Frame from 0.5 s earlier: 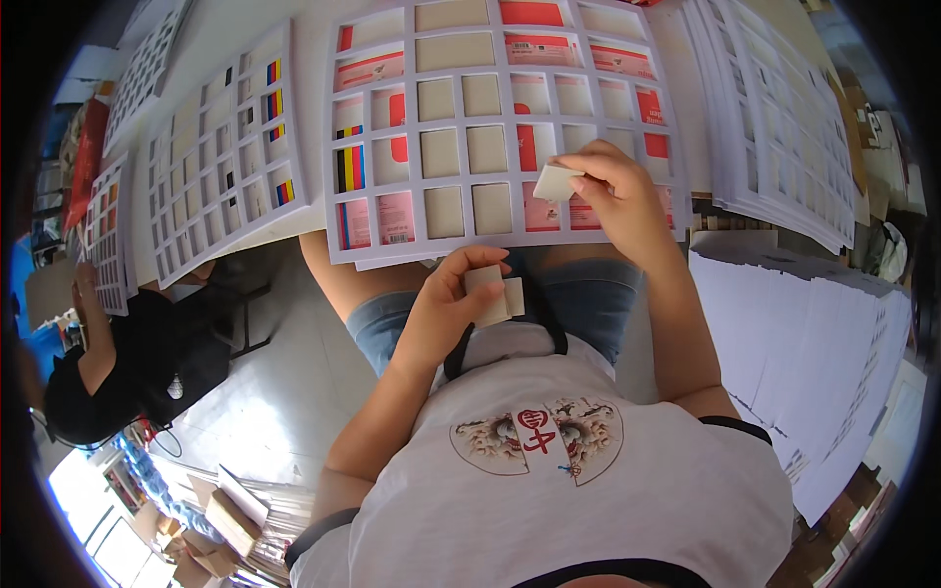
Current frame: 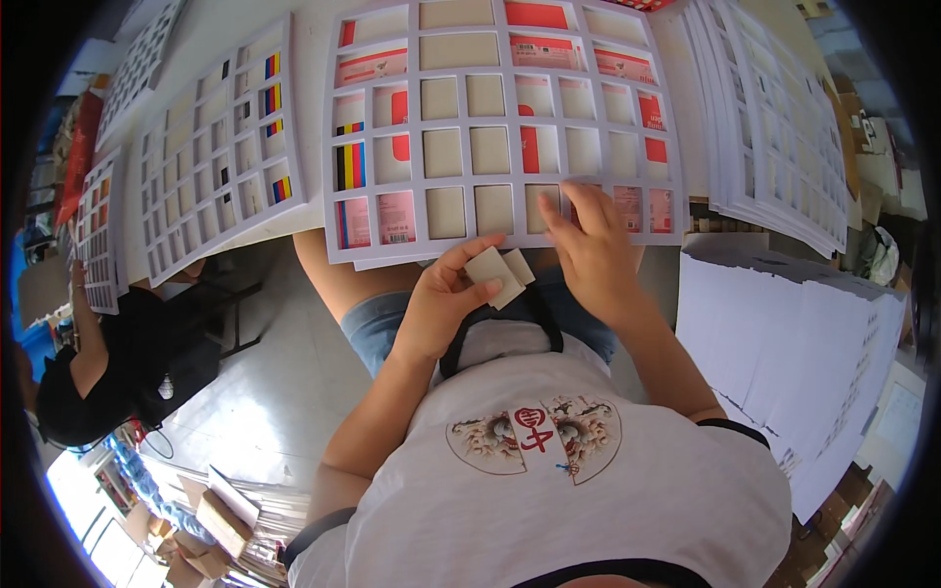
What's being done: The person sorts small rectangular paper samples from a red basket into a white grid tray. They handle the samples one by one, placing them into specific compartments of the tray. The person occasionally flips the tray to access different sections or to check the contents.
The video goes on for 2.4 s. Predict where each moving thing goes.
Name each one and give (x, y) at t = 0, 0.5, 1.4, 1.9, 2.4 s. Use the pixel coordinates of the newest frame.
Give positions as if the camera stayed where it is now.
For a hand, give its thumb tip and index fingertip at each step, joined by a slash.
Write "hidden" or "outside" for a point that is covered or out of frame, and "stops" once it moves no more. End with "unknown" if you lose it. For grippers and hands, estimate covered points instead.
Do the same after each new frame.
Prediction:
beige paper sample: (519, 266) (582, 203) (594, 208) stops
beige paper sample: hidden hidden (564, 249) (626, 208) (627, 213)
small stack of beige paper samples: (494, 278) (505, 268) (530, 252) (545, 259) (549, 262)
left hand: (499, 285)/(498, 242) (509, 273)/(501, 243) (519, 251)/(525, 235) (535, 256)/(534, 234) (539, 260)/(538, 240)
right hand: (556, 233)/(547, 203) (602, 211)/(595, 193) (594, 251)/(588, 229) (640, 195)/(623, 178) (624, 264)/(621, 224)

